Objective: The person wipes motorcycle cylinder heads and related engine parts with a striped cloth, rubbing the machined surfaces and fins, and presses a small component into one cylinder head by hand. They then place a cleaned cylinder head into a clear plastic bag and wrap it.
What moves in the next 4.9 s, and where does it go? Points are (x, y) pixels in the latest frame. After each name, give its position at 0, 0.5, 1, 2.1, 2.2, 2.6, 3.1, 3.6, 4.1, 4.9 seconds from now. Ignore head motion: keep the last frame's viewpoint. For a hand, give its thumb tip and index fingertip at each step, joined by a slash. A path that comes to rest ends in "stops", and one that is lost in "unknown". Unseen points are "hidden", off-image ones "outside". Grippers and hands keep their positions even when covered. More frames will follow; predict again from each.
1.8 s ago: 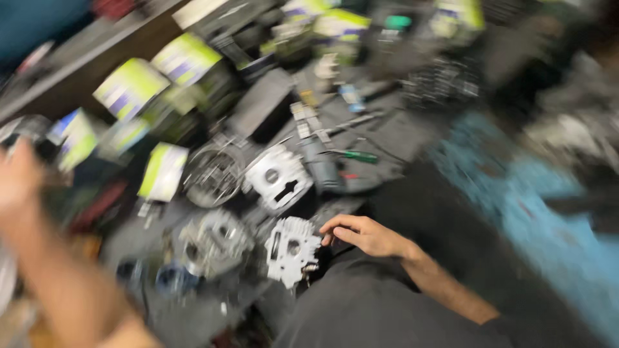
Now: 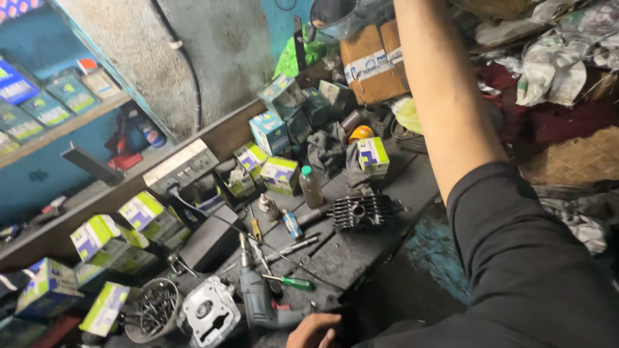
clear plastic bag: hidden hidden (317, 69) outside outside outside outside outside outside outside
left hand: (333, 323)/(336, 313) (288, 310)/(292, 302) (314, 316)/(319, 309) outside outside outside outside outside outside outside

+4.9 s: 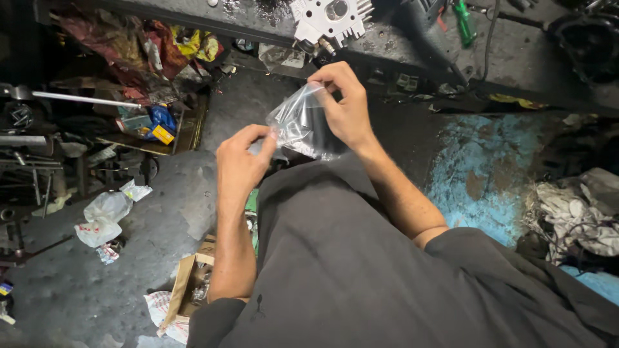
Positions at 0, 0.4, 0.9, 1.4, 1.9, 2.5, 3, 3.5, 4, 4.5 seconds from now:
small silver finned cylinder head: (331, 19) (331, 19) (331, 19) (331, 19) (331, 19) (330, 23) (331, 12) stops
clear plastic bag: (302, 126) (291, 135) (288, 147) (304, 127) (282, 139) (286, 146) (276, 151) (274, 153) (282, 155) (274, 152)
left hand: (270, 131)/(265, 124) (287, 144)/(277, 145) (274, 144)/(270, 143) (272, 145)/(241, 113) (263, 137)/(259, 133) (268, 142)/(264, 138) (254, 147)/(251, 141) (261, 150)/(260, 142) (272, 153)/(272, 144) (252, 154)/(251, 144)
right hand: (313, 89)/(313, 83) (299, 110)/(300, 92) (307, 134)/(309, 138) (330, 108)/(334, 97) (347, 53)/(327, 58) (368, 29)/(367, 23) (325, 24)/(354, 12) (341, 10)/outside (341, 31)/(327, 35) (329, 17)/(315, 23)

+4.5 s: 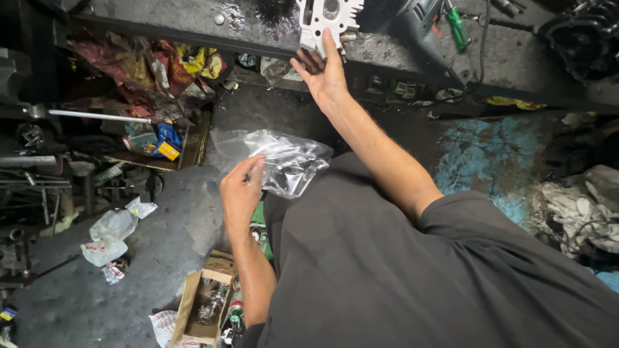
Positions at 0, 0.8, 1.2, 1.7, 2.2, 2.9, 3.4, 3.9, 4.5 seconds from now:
small silver finned cylinder head: (329, 21) (345, 35) (346, 35) (340, 27) (332, 17) (343, 40) (347, 76) (370, 65) outside
clear plastic bag: (280, 160) (274, 165) (287, 175) (324, 169) (317, 164) (252, 139) (274, 87) (270, 38) outside
left hand: (259, 163)/(257, 154) (253, 162)/(251, 154) (267, 170)/(264, 162) (306, 165)/(302, 155) (296, 160)/(294, 150) (239, 100)/(235, 102) (300, 40)/(293, 47) (375, 28)/(359, 32) (443, 36)/outside
right hand: (329, 30)/(314, 37) (348, 49)/(358, 52) (355, 46)/(380, 21) (337, 43)/(357, 9) (346, 33)/outside (388, 72)/(374, 41) (393, 122)/(376, 77) (379, 108)/(380, 60) (459, 21)/(440, 4)

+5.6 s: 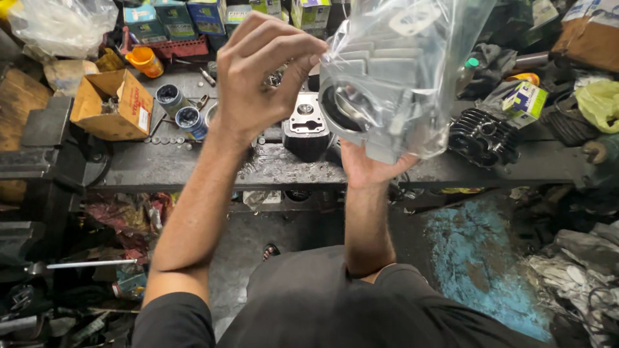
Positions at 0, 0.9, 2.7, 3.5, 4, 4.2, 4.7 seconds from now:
small silver finned cylinder head: (385, 92) (418, 95) hidden (305, 147) (285, 168) stops
clear plastic bag: (397, 77) (417, 88) (356, 129) (308, 155) (293, 165) (293, 169) (293, 160)
left hand: (310, 56)/(318, 48) (396, 170)/(403, 169) (319, 158)/(322, 144) (345, 194)/(344, 188) (277, 135)/(273, 119) (273, 150)/(272, 133) (289, 158)/(288, 140)
right hand: (424, 129)/(398, 85) (395, 145)/(401, 112) unknown

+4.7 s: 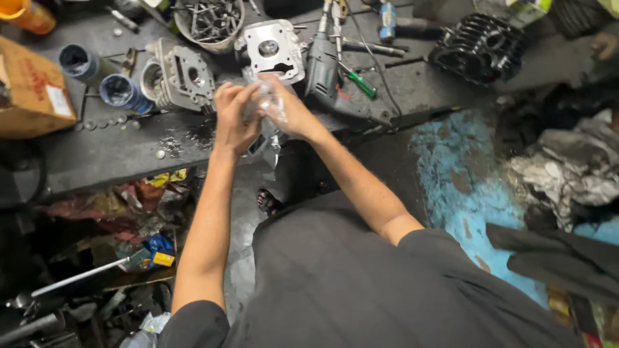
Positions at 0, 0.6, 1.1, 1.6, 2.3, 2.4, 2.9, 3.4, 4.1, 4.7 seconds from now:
clear plastic bag: (268, 111) (274, 117) (260, 102) (264, 109) (260, 112) (259, 113) (258, 119) (262, 118) (261, 124) (256, 121)
left hand: (263, 110)/(257, 88) (256, 99)/(257, 85) (253, 90)/(238, 66) (259, 97)/(261, 81) (256, 94)/(246, 84) (258, 94)/(251, 82) (256, 90)/(234, 77) (259, 93)/(249, 80) (263, 93)/(254, 84) (252, 90)/(232, 76)
right hand: (256, 107)/(255, 69) (309, 135)/(304, 126) (259, 103)/(258, 80) (265, 104)/(278, 73) (260, 101)/(266, 69) (262, 101)/(271, 68) (266, 105)/(255, 73) (264, 104)/(269, 71) (258, 87)/(261, 78) (256, 103)/(248, 79)

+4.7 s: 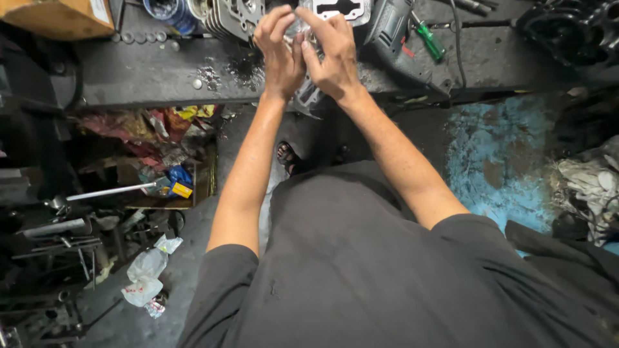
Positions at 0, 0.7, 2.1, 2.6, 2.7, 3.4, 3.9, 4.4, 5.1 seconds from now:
small silver finned cylinder head: (307, 79) (311, 69) (117, 54) (142, 33) hidden hidden hidden hidden hidden
clear plastic bag: (304, 63) (310, 61) (117, 47) (144, 32) hidden hidden hidden hidden hidden
left hand: (304, 26)/(287, 4) (324, 98)/(282, 30) (162, 68)/(135, 63) (373, 187)/(393, 174) (398, 189)/(421, 178) (554, 310)/(551, 308) outside outside outside
right hand: (305, 43)/(303, 11) (325, 31)/outside (316, 146)/(315, 138) (339, 147)/(352, 124) (371, 155)/(376, 137) (507, 265)/(513, 259) outside/(524, 342) outside outside

